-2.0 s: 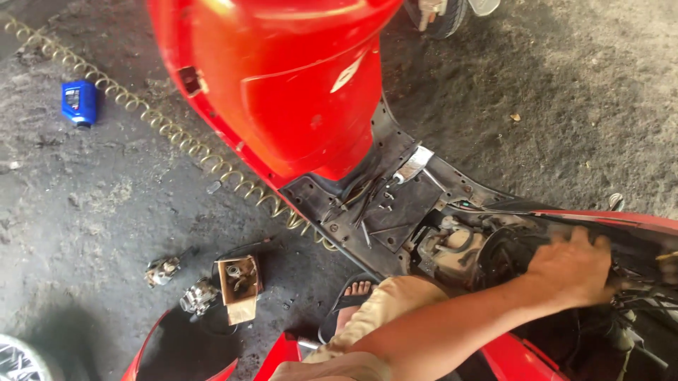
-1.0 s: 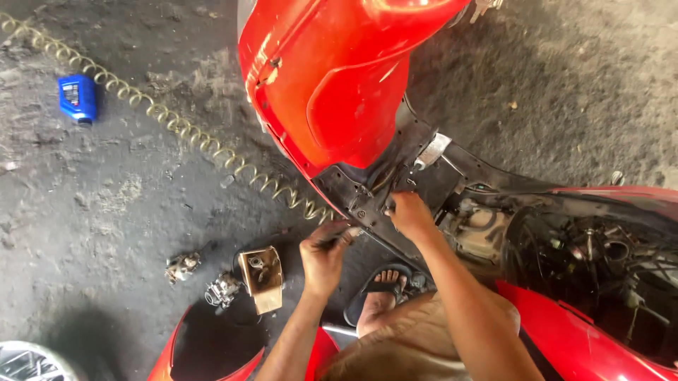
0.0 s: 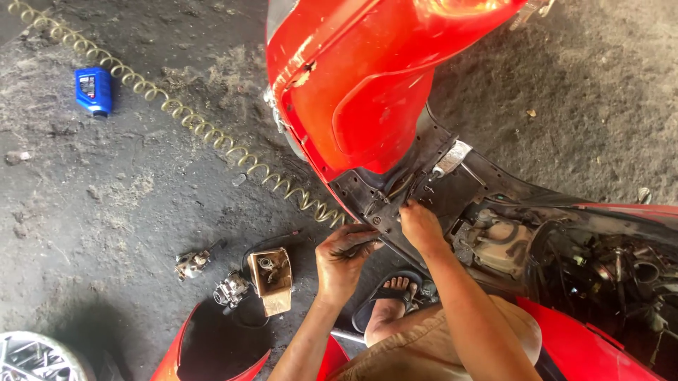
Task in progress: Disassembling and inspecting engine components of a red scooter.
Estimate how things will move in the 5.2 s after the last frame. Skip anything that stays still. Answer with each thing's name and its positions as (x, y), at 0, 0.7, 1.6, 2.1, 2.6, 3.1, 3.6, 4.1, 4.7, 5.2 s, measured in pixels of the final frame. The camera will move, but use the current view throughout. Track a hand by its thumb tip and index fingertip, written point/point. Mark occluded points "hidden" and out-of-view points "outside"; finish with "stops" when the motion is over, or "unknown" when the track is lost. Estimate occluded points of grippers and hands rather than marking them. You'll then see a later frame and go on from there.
thin metal carburetor needle: hidden hidden hidden hidden (411, 225) (397, 226) (389, 228) (384, 230) stops
left hand: (375, 245)/(376, 234) (375, 243)/(377, 224) (358, 229)/(367, 222) (353, 228)/(359, 219) (370, 234)/(376, 226) (378, 234)/(385, 228) (381, 236)/(381, 225) (377, 236)/(368, 217) (377, 237)/(365, 219) (377, 236)/(368, 227)
right hand: (401, 218)/(404, 214) (403, 217)/(409, 215) (413, 223)/(412, 219) (414, 218)/(416, 211) (426, 217)/(420, 215) (409, 221)/(411, 217) (399, 228)/(400, 218) (399, 233)/(397, 221) stops

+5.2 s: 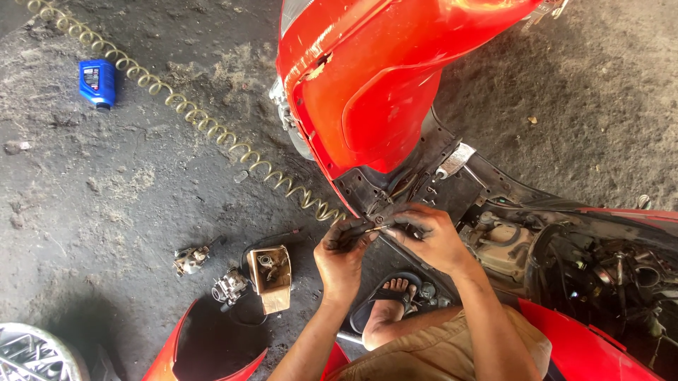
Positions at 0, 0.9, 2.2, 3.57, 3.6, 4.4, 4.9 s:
thin metal carburetor needle: (378, 228) (379, 229) (383, 228) (479, 188) (480, 188) (469, 187) (418, 221)
left hand: (372, 235)/(364, 226) (374, 234)/(364, 224) (369, 233)/(366, 220) (410, 218)/(414, 207) (410, 218)/(414, 207) (401, 190)/(410, 182) (380, 225)/(379, 209)
right hand: (394, 233)/(391, 218) (390, 235)/(389, 221) (391, 236)/(390, 222) (484, 194)/(489, 191) (484, 194)/(488, 191) (476, 194)/(480, 193) (426, 228)/(431, 212)

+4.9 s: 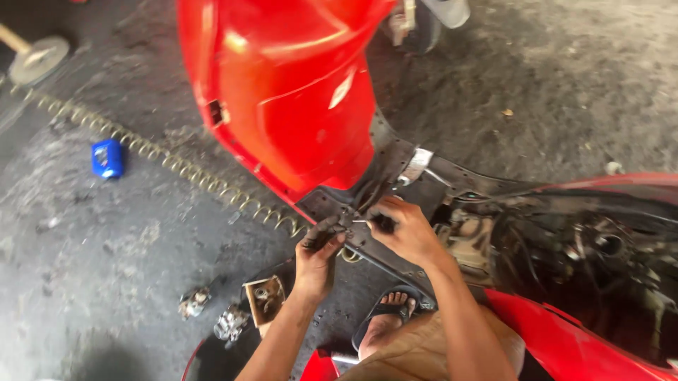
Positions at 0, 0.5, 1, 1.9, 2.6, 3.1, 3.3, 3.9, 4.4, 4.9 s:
thin metal carburetor needle: (360, 221) (328, 238) (331, 239) (332, 238) hidden hidden hidden hidden hidden hidden
left hand: (340, 235)/(337, 220) (318, 244)/(304, 222) (324, 246)/(307, 221) (328, 245)/(311, 223) (328, 245)/(309, 228) (328, 248)/(307, 230) (332, 253)/(305, 227) (347, 260)/(319, 236) (338, 257)/(313, 233) (338, 255)/(314, 233)
right hand: (369, 226)/(370, 210) (345, 241)/(343, 229) (342, 243)/(341, 230) (340, 242)/(337, 232) (341, 239)/(341, 231) (344, 241)/(342, 236) (346, 244)/(344, 238) (349, 246)/(346, 240) (348, 244)/(344, 239) (352, 237)/(347, 233)

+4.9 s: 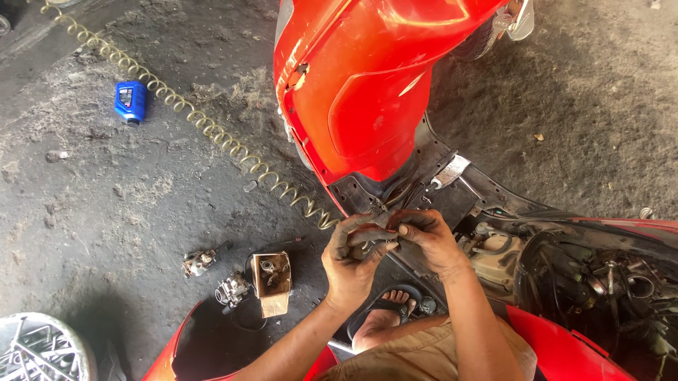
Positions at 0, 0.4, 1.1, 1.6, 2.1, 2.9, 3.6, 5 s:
thin metal carburetor needle: hidden (389, 227) (385, 228) (390, 225) hidden hidden (405, 208) (425, 198)
left hand: (389, 246)/(370, 218) (378, 236)/(361, 213) (379, 234)/(361, 212) (381, 237)/(362, 214) (382, 240)/(358, 215) (384, 239)/(371, 218) (364, 223)/(345, 222) (372, 237)/(345, 218)
right hand: (399, 230)/(393, 225) (402, 231)/(397, 223) (399, 233)/(400, 225) (399, 229)/(399, 221) (391, 227)/(386, 222) (391, 225)/(386, 221) (417, 206)/(411, 206) (438, 197)/(432, 196)

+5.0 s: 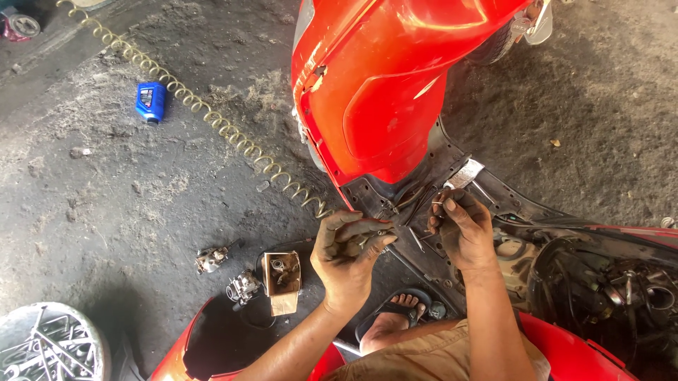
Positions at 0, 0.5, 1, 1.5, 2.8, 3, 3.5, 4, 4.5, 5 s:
thin metal carburetor needle: (438, 203) (441, 202) (498, 186) (530, 177) (514, 174) (484, 182) (384, 262) (378, 256) hidden hidden
left hand: (385, 239)/(360, 219) (391, 239)/(367, 211) (408, 237)/(399, 215) (430, 216)/(436, 209) (424, 224)/(422, 216) (408, 229)/(409, 223) (380, 256)/(382, 250) (378, 259)/(377, 252) (362, 258)/(360, 249) (360, 260)/(358, 253)
right hand: (451, 202)/(445, 202) (460, 201)/(455, 200) (543, 195)/(531, 198) (570, 182)/(558, 186) (531, 181)/(527, 182) (496, 185)/(495, 182) (436, 227)/(438, 221) (422, 228)/(428, 221) (386, 259)/(385, 247) (372, 265)/(370, 252)

